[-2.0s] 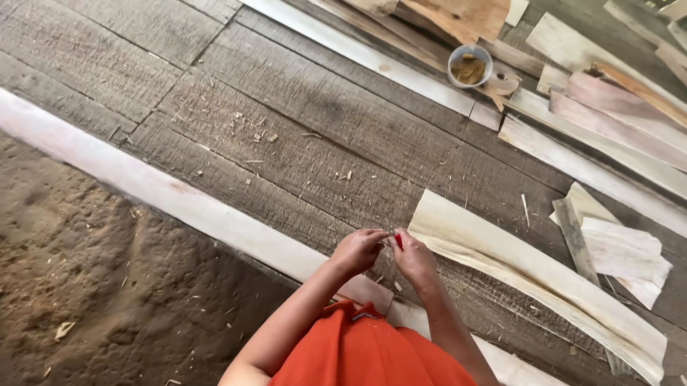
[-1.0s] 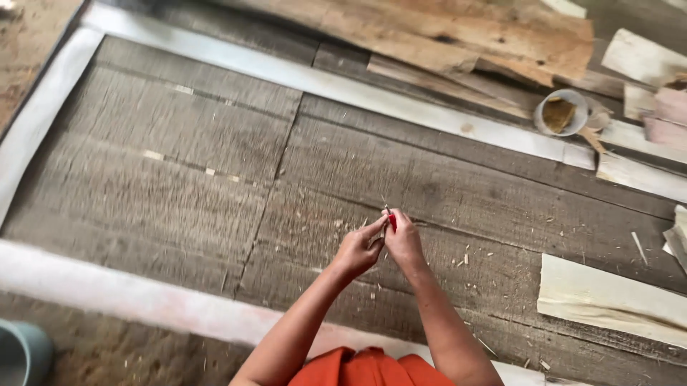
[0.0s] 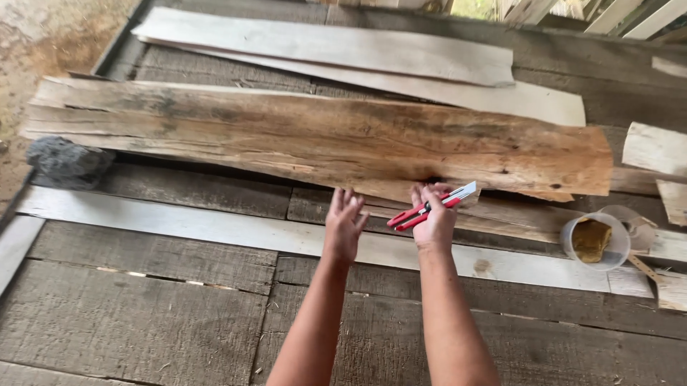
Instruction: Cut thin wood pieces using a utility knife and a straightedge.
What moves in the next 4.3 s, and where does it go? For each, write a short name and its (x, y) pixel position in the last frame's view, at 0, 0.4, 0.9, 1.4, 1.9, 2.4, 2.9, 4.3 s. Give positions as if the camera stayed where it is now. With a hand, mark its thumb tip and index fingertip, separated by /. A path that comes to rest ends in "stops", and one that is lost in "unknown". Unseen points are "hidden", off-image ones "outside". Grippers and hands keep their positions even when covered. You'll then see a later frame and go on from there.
red utility knife: (432, 207) (451, 196) (546, 303) outside outside outside outside outside
long brown wood veneer sheet: (322, 137) (338, 137) (337, 147) (316, 382) outside outside outside outside
left hand: (355, 203)/(338, 189) (331, 160)/(331, 160) (366, 236)/(356, 212) outside outside outside outside outside
right hand: (424, 186)/(436, 183) (441, 176)/(457, 180) (537, 266)/(558, 285) outside outside outside outside outside

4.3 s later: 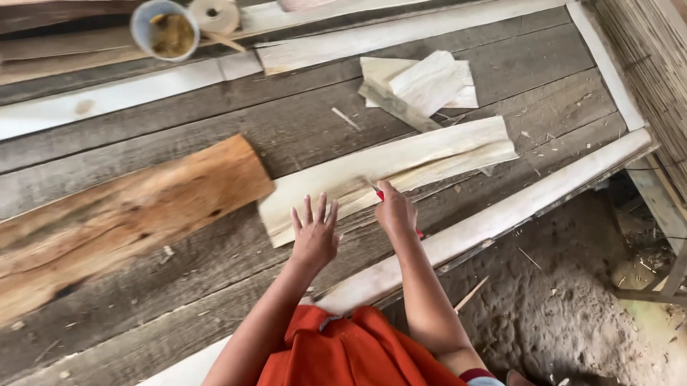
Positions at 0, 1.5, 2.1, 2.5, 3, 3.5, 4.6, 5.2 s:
red utility knife: (391, 206) (418, 133) (226, 223) (172, 243) (142, 250) (155, 249) (157, 231) (151, 245)
long brown wood veneer sheet: (123, 231) (123, 231) outside outside outside outside outside outside
weathered wooden straightedge: (416, 119) (364, 102) (209, 202) (167, 221) (138, 228) (147, 222) (154, 203) (146, 218)
left hand: (338, 239)/(336, 203) (390, 159)/(373, 136) (142, 251)/(116, 234) (97, 247)/(70, 217) (96, 244)/(79, 214) (84, 252)/(64, 224) (60, 234)/(31, 207) (96, 237)/(80, 209)
right hand: (385, 202)/(379, 188) (401, 130)/(398, 104) (203, 240)/(215, 197) (140, 257)/(172, 217) (111, 265)/(140, 219) (129, 256)/(153, 212) (131, 239)/(158, 197) (125, 255)/(150, 211)

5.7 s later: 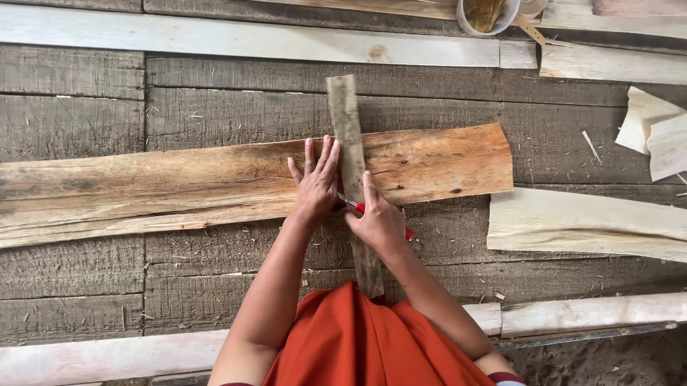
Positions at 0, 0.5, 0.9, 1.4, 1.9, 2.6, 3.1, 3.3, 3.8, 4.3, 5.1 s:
red utility knife: (370, 213) (372, 217) (417, 217) (412, 218) (431, 212) (449, 202) (373, 219) (386, 216) (371, 217) (376, 204) (373, 179)
long brown wood veneer sheet: (258, 182) (261, 182) (265, 182) (254, 182) (260, 176) (294, 176) (294, 173) (295, 174) (298, 174) (298, 172) (292, 174)
weathered wooden straightedge: (355, 187) (352, 185) (354, 185) (360, 190) (371, 179) (352, 174) (356, 177) (363, 176) (349, 175) stops
left hand: (336, 174)/(338, 143) (343, 178)/(342, 148) (348, 182)/(342, 149) (355, 189)/(348, 151) (384, 193)/(388, 144) (353, 189)/(356, 151) (349, 179)/(349, 148) (355, 179)/(353, 149) (349, 186)/(347, 152) (351, 189)/(348, 151) (351, 197)/(347, 148)
right hand: (348, 215)/(366, 170) (350, 210)/(369, 177) (407, 200)/(418, 203) (409, 197)/(421, 205) (431, 189)/(438, 193) (432, 190)/(436, 185) (355, 223)/(370, 178) (364, 222)/(380, 173) (354, 223)/(364, 173) (360, 207)/(371, 179) (365, 161)/(369, 161)

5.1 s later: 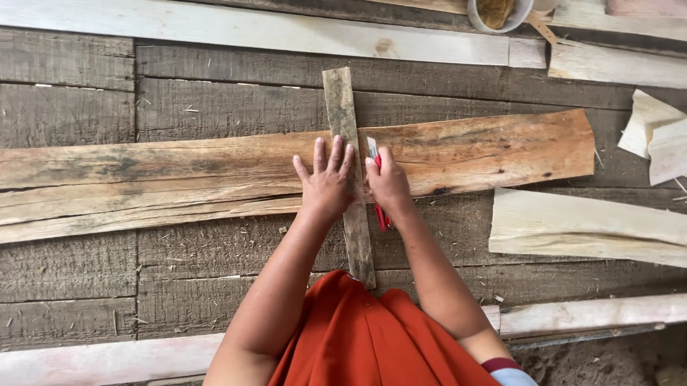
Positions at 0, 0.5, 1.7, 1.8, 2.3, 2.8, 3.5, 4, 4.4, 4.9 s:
red utility knife: (378, 182) (378, 195) (369, 170) (371, 172) (371, 175) (371, 182) (372, 230) (380, 196) (369, 171) (371, 173)
long brown wood veneer sheet: (294, 175) (292, 174) (296, 174) (297, 173) (296, 174) (298, 172) (311, 173) (305, 173) (299, 173) (293, 174)
left hand: (354, 200)/(351, 149) (353, 200)/(351, 150) (350, 202)/(349, 150) (351, 202)/(349, 150) (348, 201)/(348, 149) (338, 195)/(349, 149) (348, 199)/(349, 148) stops
right hand: (370, 164)/(373, 164) (373, 170)/(372, 174) (357, 153)/(365, 151) (359, 153)/(366, 152) (349, 151)/(365, 148) (348, 152)/(364, 154) (364, 233)/(368, 222) (369, 179)/(375, 178) (358, 146)/(365, 145) (352, 150)/(365, 144)

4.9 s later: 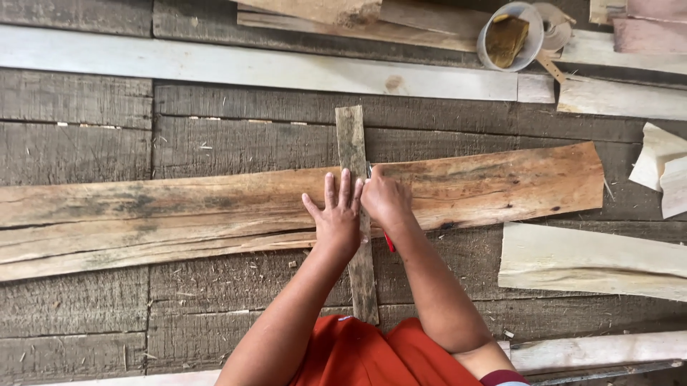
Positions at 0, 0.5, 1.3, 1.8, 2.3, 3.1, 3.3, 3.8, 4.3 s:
red utility knife: (380, 208) (378, 209) (382, 254) (379, 264) (394, 265) (380, 206) (380, 213) (380, 238) (404, 269)
left hand: (357, 236)/(359, 185) (357, 234)/(357, 185) (360, 241)/(358, 183) (365, 230)/(360, 184) (361, 238)/(360, 181) (350, 226)/(359, 182) (349, 223)/(360, 183) (358, 230)/(360, 181) (360, 240)/(358, 181)
right hand: (361, 185)/(374, 178) (359, 184)/(375, 180) (369, 238)/(377, 230) (371, 258)/(379, 249) (383, 240)/(389, 235) (359, 180)/(373, 181) (363, 182)/(374, 184) (375, 232)/(380, 219) (388, 269)/(400, 266)

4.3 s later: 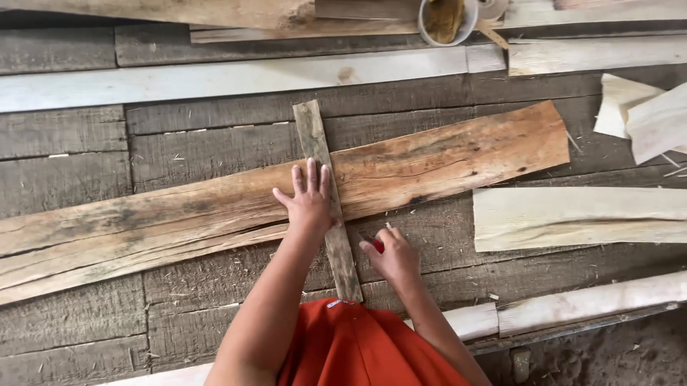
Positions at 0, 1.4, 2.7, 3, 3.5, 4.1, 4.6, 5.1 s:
red utility knife: (379, 247) (386, 262) (384, 264) (377, 226) (361, 215) (352, 237) (352, 239) (356, 242)
long brown wood veneer sheet: (286, 202) (299, 195) (275, 202) (274, 201) (277, 200) (281, 199) stops
left hand: (335, 225)/(325, 171) (324, 202)/(323, 168) (317, 209)/(325, 169) (335, 223)/(324, 169) (333, 207)/(328, 169) (330, 219)/(325, 169) (334, 216)/(325, 169) (326, 217)/(324, 169)
right hand: (365, 249)/(377, 246) (450, 170)/(441, 160) (381, 272)/(393, 248) (372, 245)/(386, 233) (360, 230)/(368, 202) (349, 254)/(354, 221) (348, 256)/(354, 223) (352, 256)/(359, 225)

